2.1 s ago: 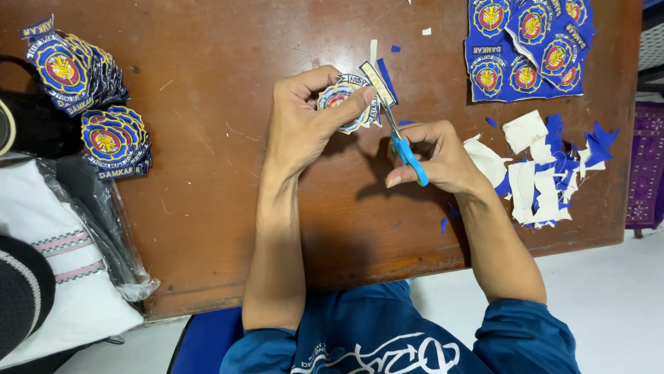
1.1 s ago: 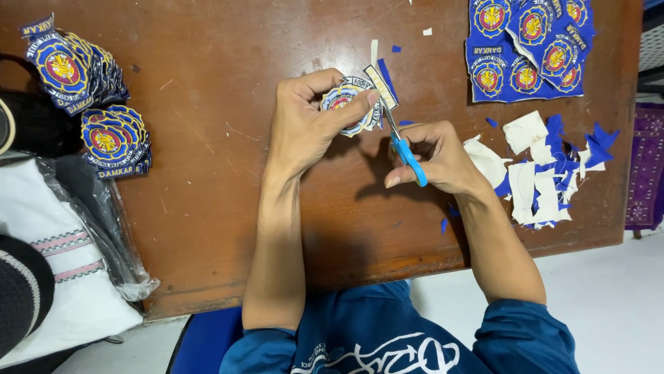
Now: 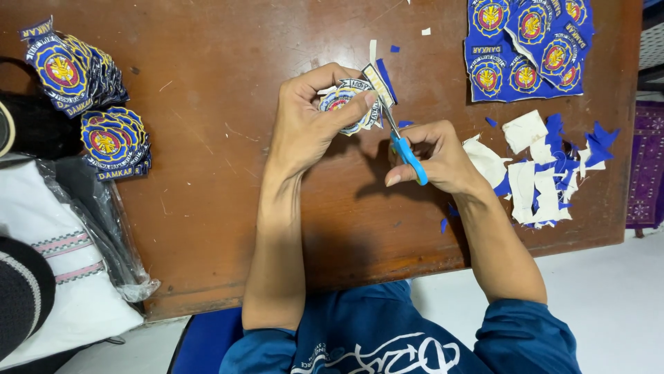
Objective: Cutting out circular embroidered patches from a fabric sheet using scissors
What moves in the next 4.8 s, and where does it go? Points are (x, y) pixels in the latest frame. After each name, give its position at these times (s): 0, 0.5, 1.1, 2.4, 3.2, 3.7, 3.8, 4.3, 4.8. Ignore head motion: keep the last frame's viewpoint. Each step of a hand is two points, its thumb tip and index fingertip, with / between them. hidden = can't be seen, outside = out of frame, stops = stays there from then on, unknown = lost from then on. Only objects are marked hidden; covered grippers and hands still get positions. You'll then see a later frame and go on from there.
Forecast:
blue-handled scissors: (399, 140) (399, 141) (398, 141) (397, 144) (395, 146) (395, 145) (395, 145) (401, 150) (476, 105)
round embroidered patch with name tab: (353, 102) (352, 102) (350, 105) (349, 109) (348, 113) (348, 112) (348, 112) (350, 104) (385, 98)
left hand: (374, 98)/(363, 89) (373, 96)/(361, 96) (371, 99)/(359, 102) (368, 94)/(349, 103) (367, 97)/(350, 109) (366, 96)/(348, 106) (365, 96)/(349, 106) (364, 88)/(350, 96) (398, 92)/(392, 84)
right hand: (383, 181)/(414, 172) (384, 180)/(413, 173) (385, 182)/(424, 172) (383, 187)/(419, 176) (383, 189)/(413, 178) (382, 186)/(416, 177) (381, 186)/(415, 177) (399, 200)/(417, 179) (419, 122)/(435, 126)

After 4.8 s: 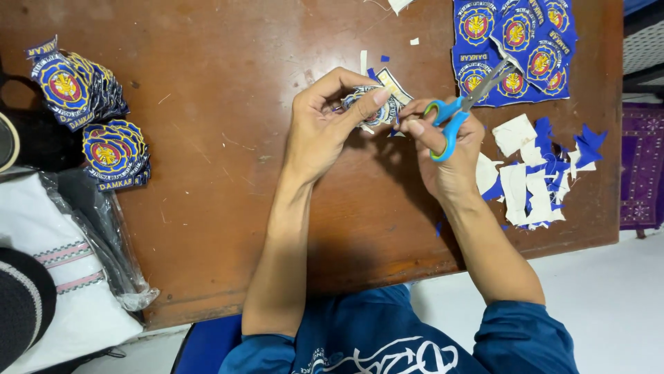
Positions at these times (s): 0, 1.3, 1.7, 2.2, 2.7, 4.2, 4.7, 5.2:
blue-handled scissors: (462, 108) (444, 113) (417, 131) (399, 135) (398, 134) (398, 133) (401, 133) (422, 117)
round embroidered patch with name tab: (373, 104) (380, 112) (360, 102) (360, 105) (360, 104) (358, 104) (356, 100) (356, 49)
left hand: (384, 98)/(378, 90) (392, 97)/(389, 91) (364, 89)/(360, 85) (370, 87)/(363, 77) (367, 84)/(362, 74) (364, 84)/(361, 77) (359, 80)/(358, 72) (342, 94)/(358, 90)
right hand: (408, 126)/(423, 129) (398, 118)/(415, 114) (393, 171)/(414, 162) (385, 173)/(413, 169) (379, 169)/(410, 168) (378, 167)/(411, 168) (389, 173)/(414, 169) (395, 151)/(414, 151)

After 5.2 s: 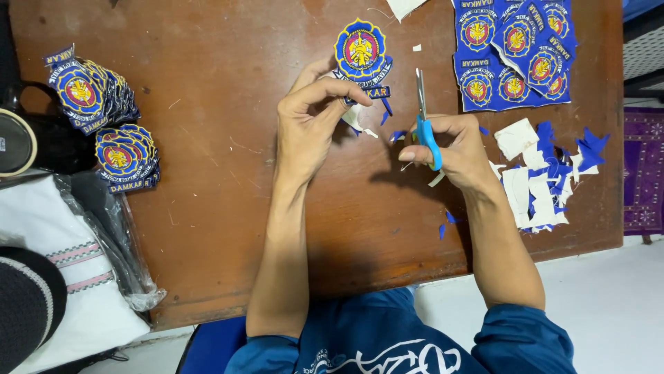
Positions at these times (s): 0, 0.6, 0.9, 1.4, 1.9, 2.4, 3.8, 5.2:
blue-handled scissors: (424, 123) (414, 136) (401, 143) (399, 148) (403, 155) (406, 157) (410, 157) (405, 149)
round embroidered patch with name tab: (361, 57) (369, 65) (377, 84) (376, 94) (384, 105) (393, 115) (399, 111) (394, 93)
left hand: (347, 100)/(363, 96) (365, 104)/(361, 80) (363, 125)/(375, 97) (357, 133)/(377, 96) (360, 140)/(378, 113) (369, 127)/(370, 98) (362, 136)/(382, 107) (368, 120)/(374, 93)
right hand: (398, 156)/(417, 156) (400, 178)/(437, 172) (394, 188)/(437, 166) (394, 187)/(437, 166) (400, 196)/(443, 176) (406, 201)/(447, 180) (409, 197)/(439, 185) (402, 194)/(436, 175)

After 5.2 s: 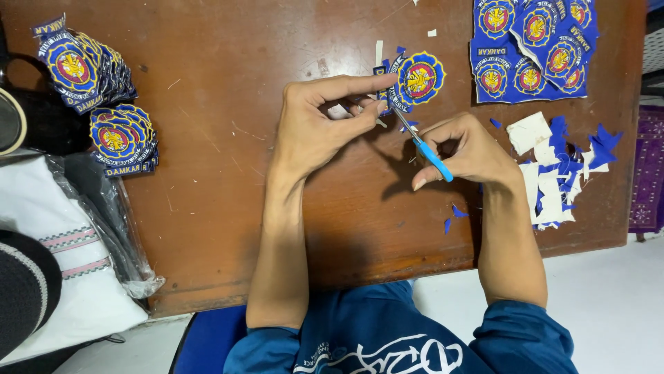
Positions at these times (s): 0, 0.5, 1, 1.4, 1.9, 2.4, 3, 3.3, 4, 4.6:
blue-handled scissors: (417, 140) (411, 133) (411, 131) (411, 131) (407, 131) (413, 130) stops
round embroidered patch with name tab: (412, 80) (407, 59) (408, 60) (408, 61) (406, 57) (412, 63) (413, 83) (412, 85) (411, 83) (413, 64)
left hand: (382, 107)/(390, 79) (387, 99)/(386, 63) (386, 101)/(385, 63) (386, 101)/(385, 65) (387, 99)/(384, 62) (384, 101)/(388, 66) (373, 109)/(392, 76) (372, 109)/(394, 77) (373, 109)/(392, 71) (386, 99)/(388, 60)
right hand: (412, 186)/(448, 168) (391, 174)/(434, 161) (390, 171)/(437, 162) (389, 171)/(435, 161) (388, 174)/(435, 160) (398, 175)/(442, 160) (402, 181)/(442, 165) (401, 181)/(443, 165) (400, 180)/(443, 164) (394, 173)/(435, 163)

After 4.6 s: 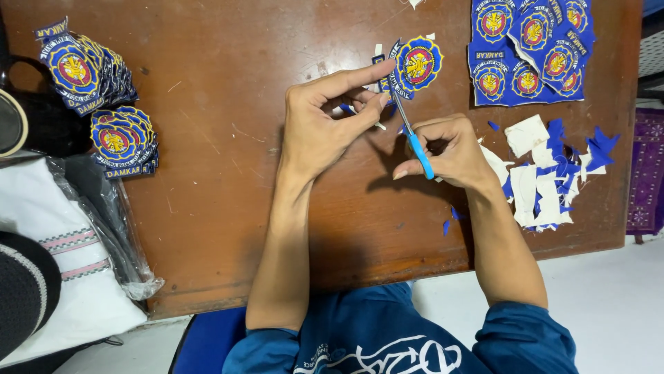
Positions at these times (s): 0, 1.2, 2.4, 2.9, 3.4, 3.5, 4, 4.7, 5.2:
round embroidered patch with name tab: (412, 68) (408, 58) (409, 60) (406, 59) (405, 59) (406, 59) (403, 58) (404, 54) (400, 50)
left hand: (385, 101)/(387, 64) (385, 96)/(383, 60) (386, 99)/(385, 62) (383, 96)/(383, 60) (384, 97)/(383, 62) (384, 97)/(384, 61) (384, 95)/(383, 60) (380, 91)/(381, 55) (379, 88)/(375, 53)
right hand: (393, 175)/(434, 165) (396, 175)/(434, 164) (390, 170)/(437, 160) (383, 164)/(430, 157) (381, 150)/(428, 149) (378, 149)/(429, 150) (383, 146)/(429, 149) (376, 155)/(423, 150) (383, 155)/(428, 153)

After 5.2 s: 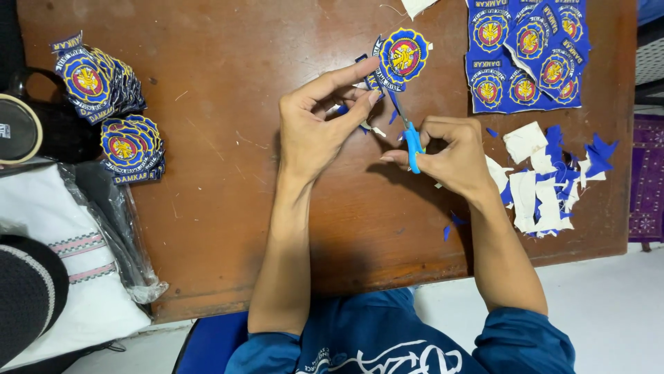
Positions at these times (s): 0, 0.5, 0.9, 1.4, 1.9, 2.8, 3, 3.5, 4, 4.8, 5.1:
blue-handled scissors: (409, 129) (480, 103) (473, 104) (487, 101) (493, 105) (481, 115) (477, 113) (430, 126) (415, 136) (430, 122) (425, 128)
round embroidered patch with name tab: (397, 60) (447, 82) (446, 78) (444, 75) (445, 77) (408, 124) (410, 115) (373, 102) (375, 101) (368, 98) (357, 101)
left hand: (378, 96)/(374, 64) (424, 119)/(423, 88) (424, 113)/(424, 79) (420, 110)/(420, 78) (421, 111)/(418, 78) (408, 119)/(416, 123) (387, 91)/(397, 56) (388, 95)/(378, 94) (391, 93)/(382, 88) (390, 97)/(382, 89) (388, 100)/(374, 95)
right hand: (383, 160)/(426, 159) (424, 116)/(438, 118) (431, 107)/(443, 110) (437, 104)/(451, 110) (439, 110)/(449, 107) (427, 131)/(438, 119) (427, 125)/(440, 119) (402, 152)/(433, 154) (392, 168)/(427, 169) (398, 155)/(428, 161) (397, 162)/(427, 160)

